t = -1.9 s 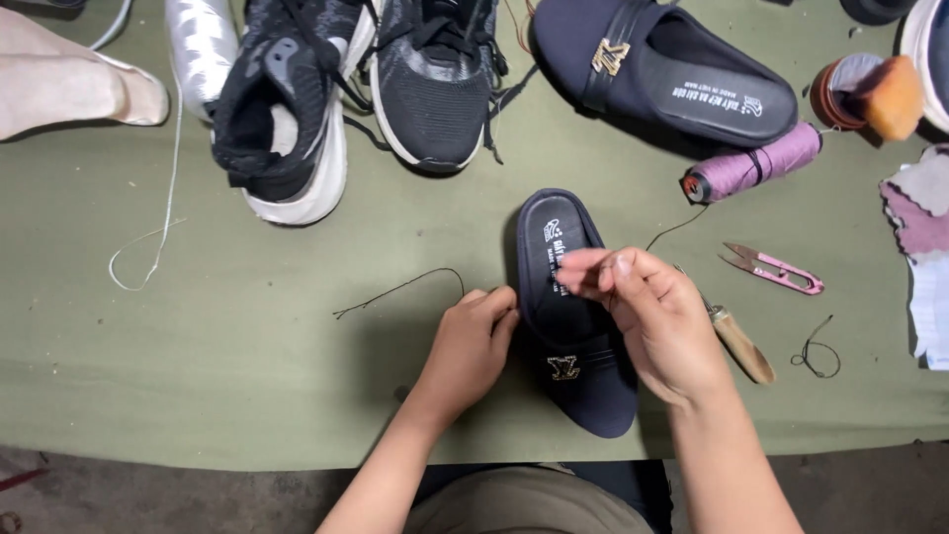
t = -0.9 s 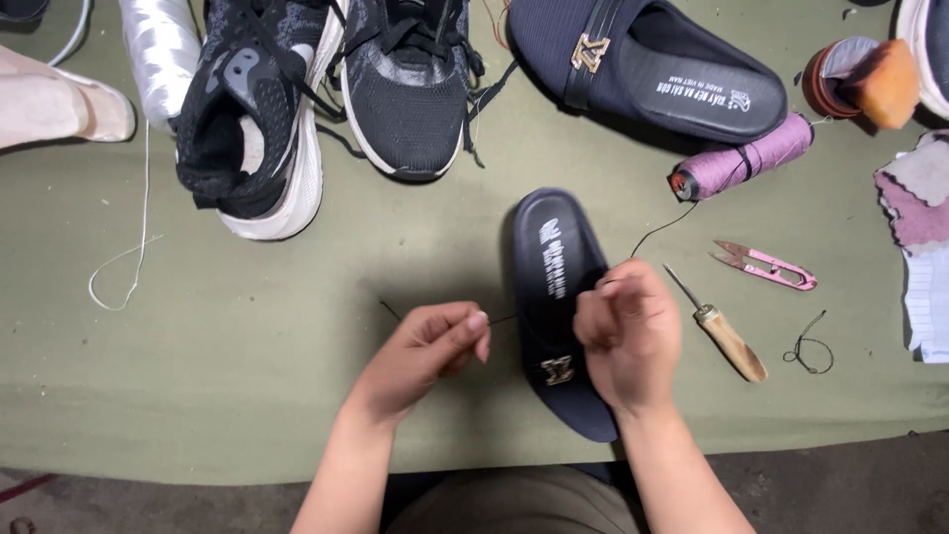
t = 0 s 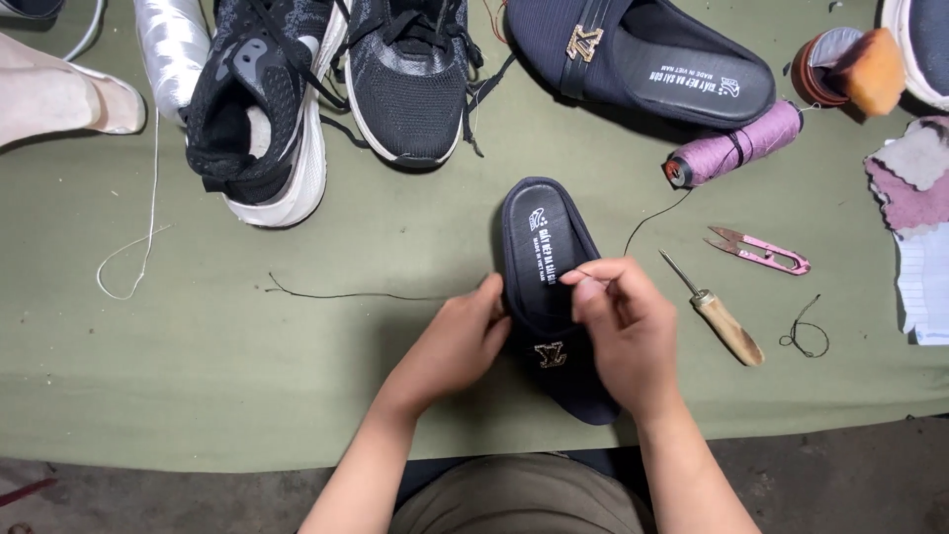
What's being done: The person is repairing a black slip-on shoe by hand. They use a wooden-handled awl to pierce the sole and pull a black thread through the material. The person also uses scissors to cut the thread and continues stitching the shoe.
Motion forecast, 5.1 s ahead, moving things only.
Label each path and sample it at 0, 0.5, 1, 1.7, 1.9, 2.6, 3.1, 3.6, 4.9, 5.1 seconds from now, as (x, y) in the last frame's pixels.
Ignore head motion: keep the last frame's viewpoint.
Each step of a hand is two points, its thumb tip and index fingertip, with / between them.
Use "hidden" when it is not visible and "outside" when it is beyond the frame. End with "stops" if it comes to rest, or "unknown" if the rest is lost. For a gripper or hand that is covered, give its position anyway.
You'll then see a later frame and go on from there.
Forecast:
black slip-on shoe with gold buckle: (550, 301) (553, 311) (538, 308) (530, 311) (528, 315) (529, 320) (529, 303) (528, 299) (511, 317) (489, 318)
length of black stitching thread: (400, 295) (419, 292) (403, 292) (396, 294) (379, 297) (390, 296) (401, 290) (397, 288) (375, 293) (366, 302)
left hand: (506, 320)/(510, 306) (532, 306)/(526, 328) (520, 289)/(497, 313) (512, 265)/(506, 296) (503, 294)/(498, 315) (505, 265)/(523, 296) (504, 235)/(515, 280) (498, 230)/(508, 272) (443, 236)/(441, 268) (423, 241)/(427, 273)
right hand: (580, 283)/(571, 279) (580, 319)/(581, 335) (534, 315)/(548, 322) (517, 316)/(541, 319) (538, 310)/(550, 304) (588, 323)/(565, 358) (531, 359)/(525, 372) (534, 344)/(524, 366) (525, 393)/(509, 412) (477, 409)/(473, 425)

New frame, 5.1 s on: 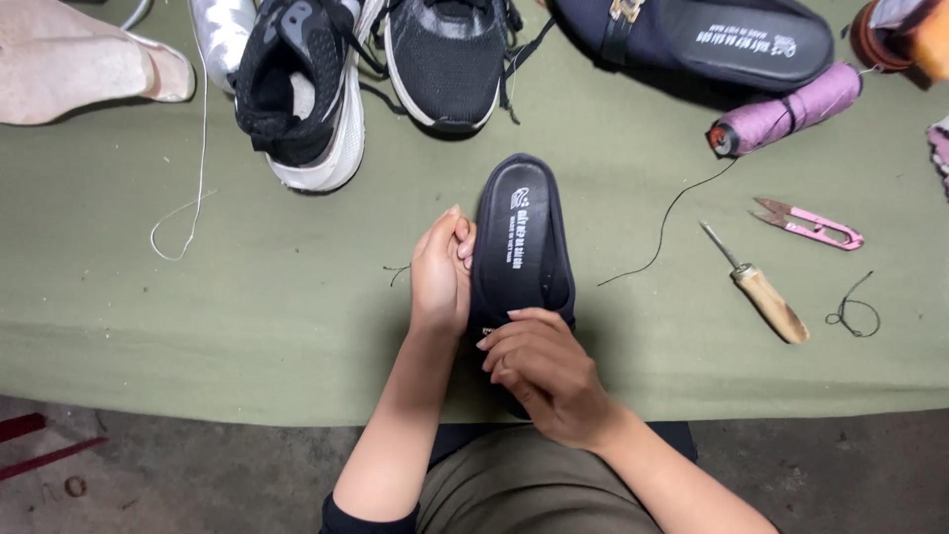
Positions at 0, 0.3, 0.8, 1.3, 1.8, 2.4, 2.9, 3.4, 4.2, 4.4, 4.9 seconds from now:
black slip-on shoe with gold buckle: (522, 285) (521, 283) (498, 291) (519, 298) (524, 298) (571, 313) (590, 328) (606, 325) (612, 312) (613, 312) (613, 321)
length of black stitching thread: (400, 268) (398, 263) (418, 250) (415, 251) (417, 250) (431, 255) (526, 266) (574, 251) (614, 297) (615, 297) (616, 304)
left hand: (457, 210)/(460, 242) (467, 215)/(471, 241) (466, 271)/(478, 282) (481, 272)/(494, 285) (485, 271)/(496, 286) (540, 271)/(541, 276) (463, 229)/(466, 264) (555, 152)/(542, 187) (685, 155)/(657, 196) (683, 151)/(652, 187) (704, 145)/(680, 185)
right hand: (510, 368)/(504, 386) (530, 331)/(512, 361) (509, 262)/(521, 270) (513, 276)/(540, 263) (522, 267)/(541, 258) (649, 190)/(629, 179) (624, 199)/(627, 243) (648, 213)/(651, 255) (574, 334)/(617, 268) stops

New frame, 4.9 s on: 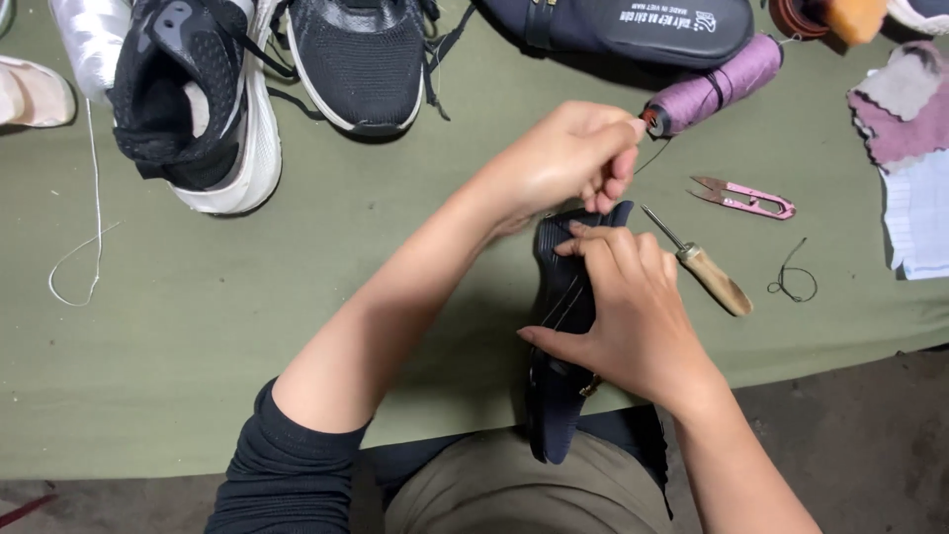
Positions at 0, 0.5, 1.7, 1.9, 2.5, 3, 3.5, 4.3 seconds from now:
black slip-on shoe with gold buckle: (566, 317) (586, 334) (520, 352) (520, 347) (504, 324) (505, 320) (514, 330) (501, 325)
length of black stitching thread: (566, 301) (580, 318) (557, 284) (555, 284) (503, 335) (502, 333) (506, 301) (516, 187)
left hand: (638, 129)/(617, 173) (628, 222)/(632, 230) (539, 233)/(534, 244) (534, 221)/(527, 247) (522, 197)/(534, 236) (521, 186)/(543, 204) (488, 139)/(515, 171) (533, 405)/(490, 360)
right hand: (528, 338)/(563, 256) (625, 297)/(678, 273) (574, 257)/(582, 300) (574, 259)/(583, 302) (594, 287)/(597, 321) (570, 295)/(585, 335) (567, 287)/(582, 327) (575, 282)/(581, 322)

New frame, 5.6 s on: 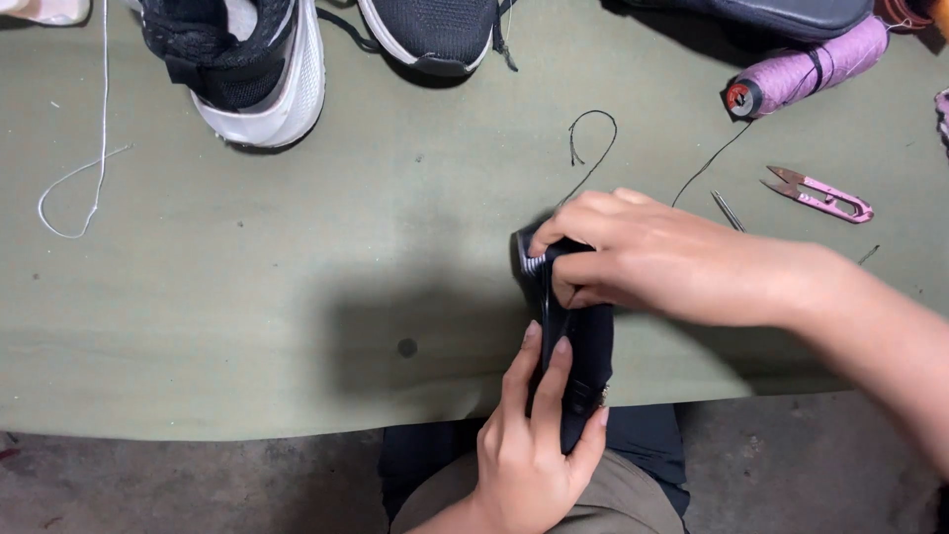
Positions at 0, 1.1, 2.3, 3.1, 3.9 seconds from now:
black slip-on shoe with gold buckle: (578, 329) (590, 345) (560, 283) (551, 275) (551, 265)
length of black stitching thread: (602, 156) (591, 187) (610, 147) stops
wooden-handled awl: (733, 220) (733, 220) (733, 220) (611, 334) (632, 329)
left hand: (600, 404)/(564, 347) (602, 414)/(572, 362) (564, 358)/(522, 292) (488, 266)/(499, 259) (495, 252)/(501, 238)
right hand: (572, 294)/(584, 299) (578, 324)/(608, 323) (777, 227)/(788, 180) (616, 359)/(599, 326) (637, 359)/(620, 328)

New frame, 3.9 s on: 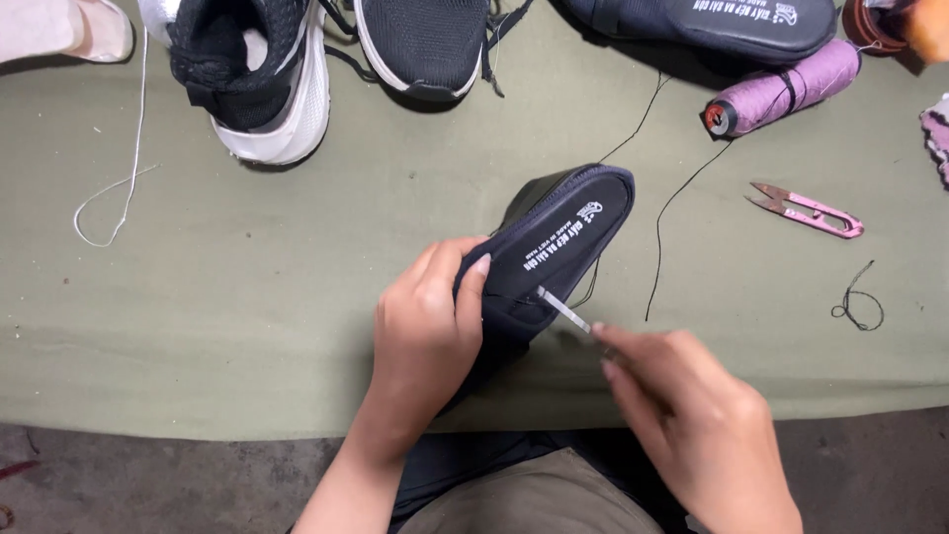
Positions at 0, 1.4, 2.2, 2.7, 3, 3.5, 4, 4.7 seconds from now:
black slip-on shoe with gold buckle: (531, 276) (554, 261) (558, 258) (564, 254) (564, 255) (566, 253) (553, 262) (562, 257)
wooden-handled awl: (596, 331) (607, 287) (616, 254) (623, 274) (625, 277) (611, 282) (601, 310) (630, 333)
left hand: (477, 262)/(485, 250) (490, 253)/(495, 253) (499, 255)/(502, 258) (507, 252)/(506, 253) (507, 253)/(507, 253) (515, 254)/(513, 257) (536, 285)/(512, 241) (574, 328)/(538, 287)
right hand: (615, 367)/(597, 336) (671, 314)/(597, 288) (675, 267)/(609, 258) (712, 289)/(612, 274) (700, 305)/(608, 279) (659, 309)/(602, 283) (638, 337)/(589, 297) (632, 352)/(613, 320)

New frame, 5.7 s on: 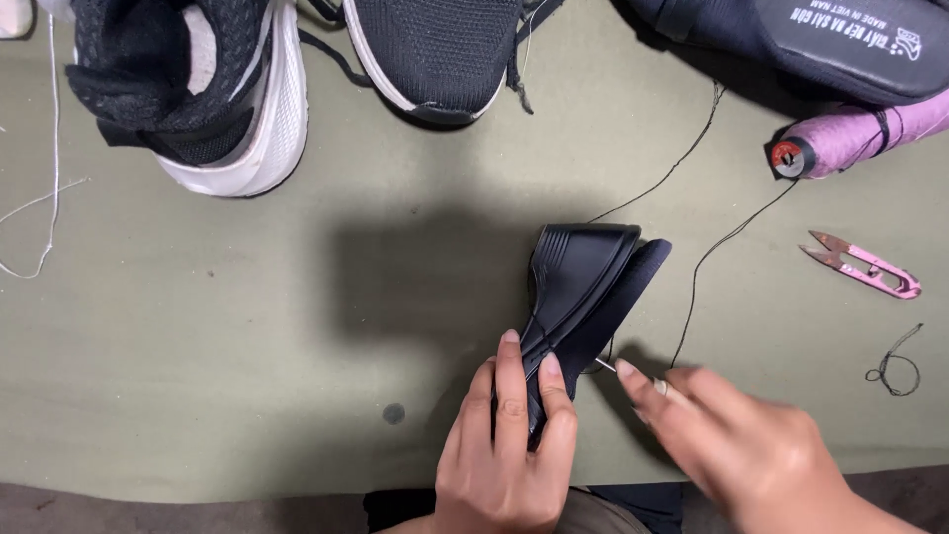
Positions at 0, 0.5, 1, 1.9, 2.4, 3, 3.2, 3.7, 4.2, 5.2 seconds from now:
black slip-on shoe with gold buckle: (578, 314) (575, 316) (570, 311) (560, 306) (552, 301) (551, 296) (551, 295) (571, 308) (581, 304) (566, 283)
wooden-handled awl: (661, 390) (650, 395) (626, 379) (624, 397) (625, 398) (612, 388) (581, 374) (651, 418) (646, 429) (616, 379)
left hand: (545, 363)/(546, 382) (545, 364)/(544, 375) (538, 363)/(542, 373) (516, 353)/(521, 360) (503, 343)/(502, 360) (500, 345)/(501, 357) (497, 342)/(497, 356) (558, 376)/(506, 323) (504, 353)/(515, 315) (510, 357)/(505, 301)
right hand: (674, 416)/(627, 380) (683, 395)/(629, 370) (656, 399)/(614, 370) (653, 398)/(600, 362) (647, 401)/(590, 359) (629, 384)/(592, 359) (607, 409)/(579, 361) (658, 411)/(606, 395) (632, 425)/(627, 389) (619, 390)/(594, 371)

